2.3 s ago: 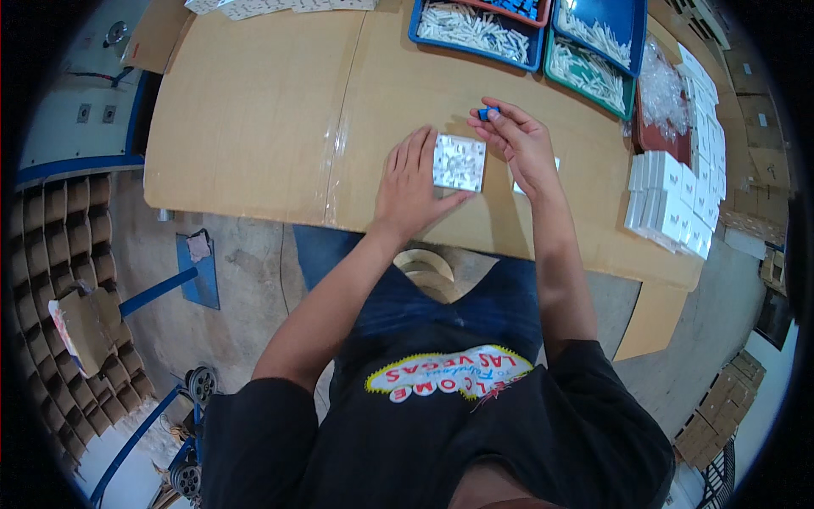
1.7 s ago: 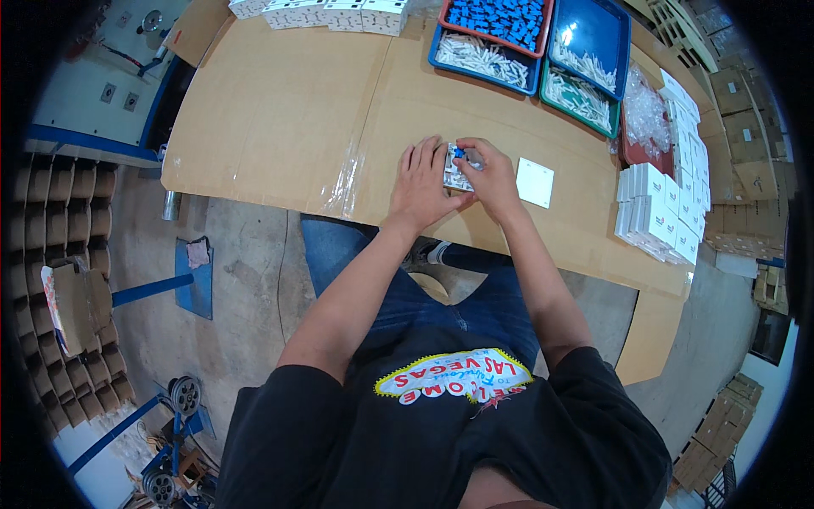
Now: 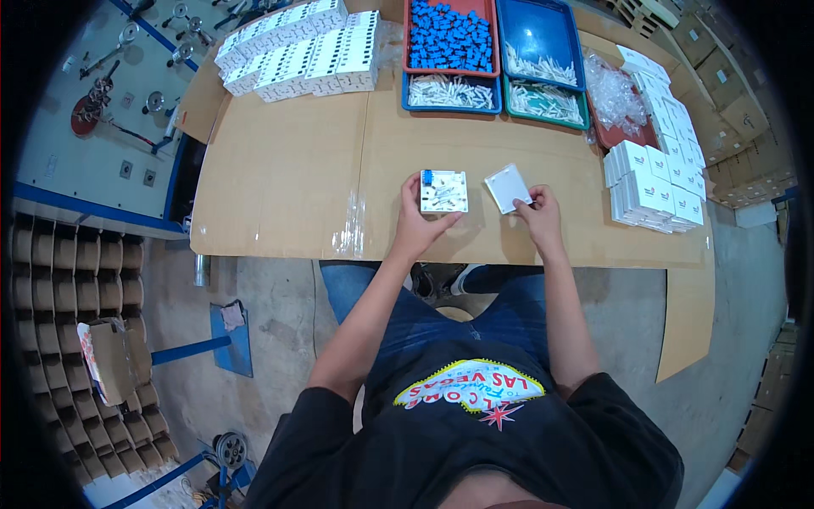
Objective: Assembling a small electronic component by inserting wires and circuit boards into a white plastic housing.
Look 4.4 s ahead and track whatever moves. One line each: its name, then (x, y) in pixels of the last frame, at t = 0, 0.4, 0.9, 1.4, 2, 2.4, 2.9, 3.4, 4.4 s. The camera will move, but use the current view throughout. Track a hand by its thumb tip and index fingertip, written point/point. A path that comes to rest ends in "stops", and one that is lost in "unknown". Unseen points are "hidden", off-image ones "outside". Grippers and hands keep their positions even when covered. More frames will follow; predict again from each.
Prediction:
small blue plastic connector: (427, 177) (452, 198) (470, 212) (472, 216) hidden hidden hidden hidden hidden
white square plastic housing: (444, 191) (440, 216) (451, 229) (456, 231) (454, 237) stops
white square plastic cover: (507, 188) (532, 214) (540, 221) (527, 222) (471, 242) stops
left hand: (460, 218)/(425, 175) (418, 222)/(444, 194) (420, 217)/(458, 199) (428, 215)/(462, 203) (440, 221)/(471, 219) stops
right hand: (518, 203)/(531, 197) (549, 201)/(537, 195) (550, 217)/(536, 198) (556, 204)/(519, 188) (463, 270)/(467, 220) (459, 272)/(460, 229) stops

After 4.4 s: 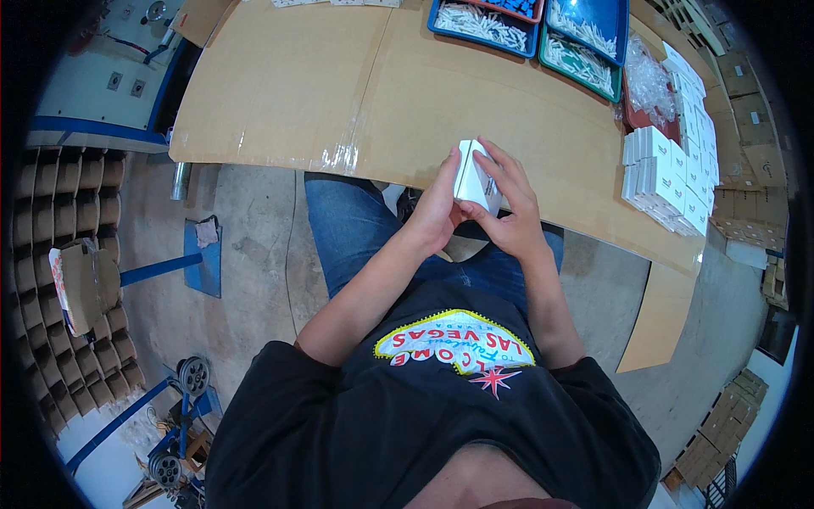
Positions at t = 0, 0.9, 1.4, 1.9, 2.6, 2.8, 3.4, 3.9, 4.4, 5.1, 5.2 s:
white square plastic housing: (462, 171) (463, 171) (463, 171) (467, 171) (470, 189) (476, 184) (494, 206) (476, 175) (486, 193) (537, 195) (536, 187)
white square plastic cover: (478, 177) (480, 177) (480, 176) (483, 176) (474, 175) (482, 177) (501, 191) (497, 169) (498, 174) (553, 176) (552, 168)
left hand: (453, 149)/(479, 157) (454, 149)/(481, 157) (455, 151)/(483, 158) (455, 150)/(481, 154) (442, 145)/(491, 162) (442, 146)/(484, 164) (481, 199)/(485, 173) (438, 151)/(463, 147) (463, 192)/(465, 177) (484, 205)/(486, 173) (498, 214)/(497, 169)

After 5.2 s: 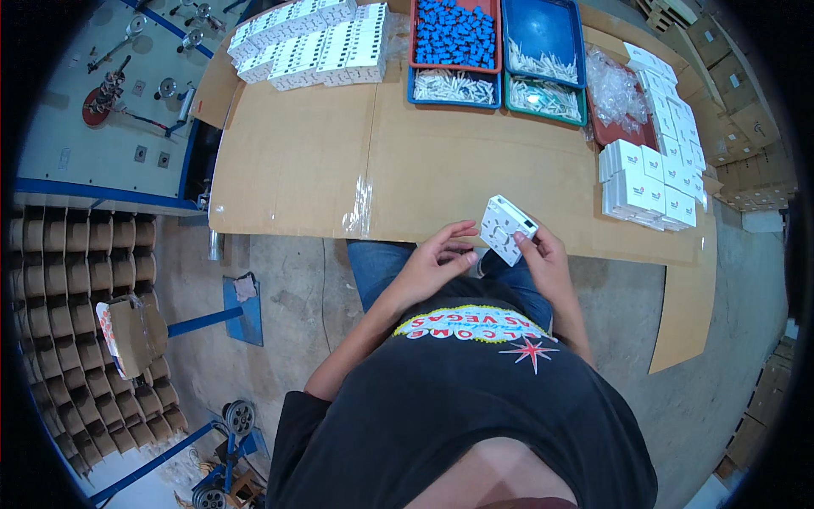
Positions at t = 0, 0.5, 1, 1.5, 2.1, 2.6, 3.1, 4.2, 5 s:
white square plastic housing: (506, 230) (475, 193) (481, 222) (475, 224) (468, 215) (473, 214) (468, 224) (467, 216) (469, 217)
white square plastic cover: (518, 211) (481, 197) (481, 229) (475, 231) (468, 222) stops
left hand: (475, 259)/(473, 222) (474, 216)/(470, 192) (468, 226)/(473, 214) (466, 222)/(469, 215) (458, 220)/(460, 209) (464, 227)/(465, 208) (469, 237)/(466, 213) (458, 233)/(460, 209) (458, 232)/(465, 204)
right hand: (514, 236)/(512, 214) (499, 207)/(507, 178) (488, 226)/(492, 213) (485, 228)/(487, 216) (480, 225)/(478, 207) (477, 230)/(476, 197) (473, 232)/(472, 212) (482, 230)/(484, 213) (469, 234)/(470, 195)

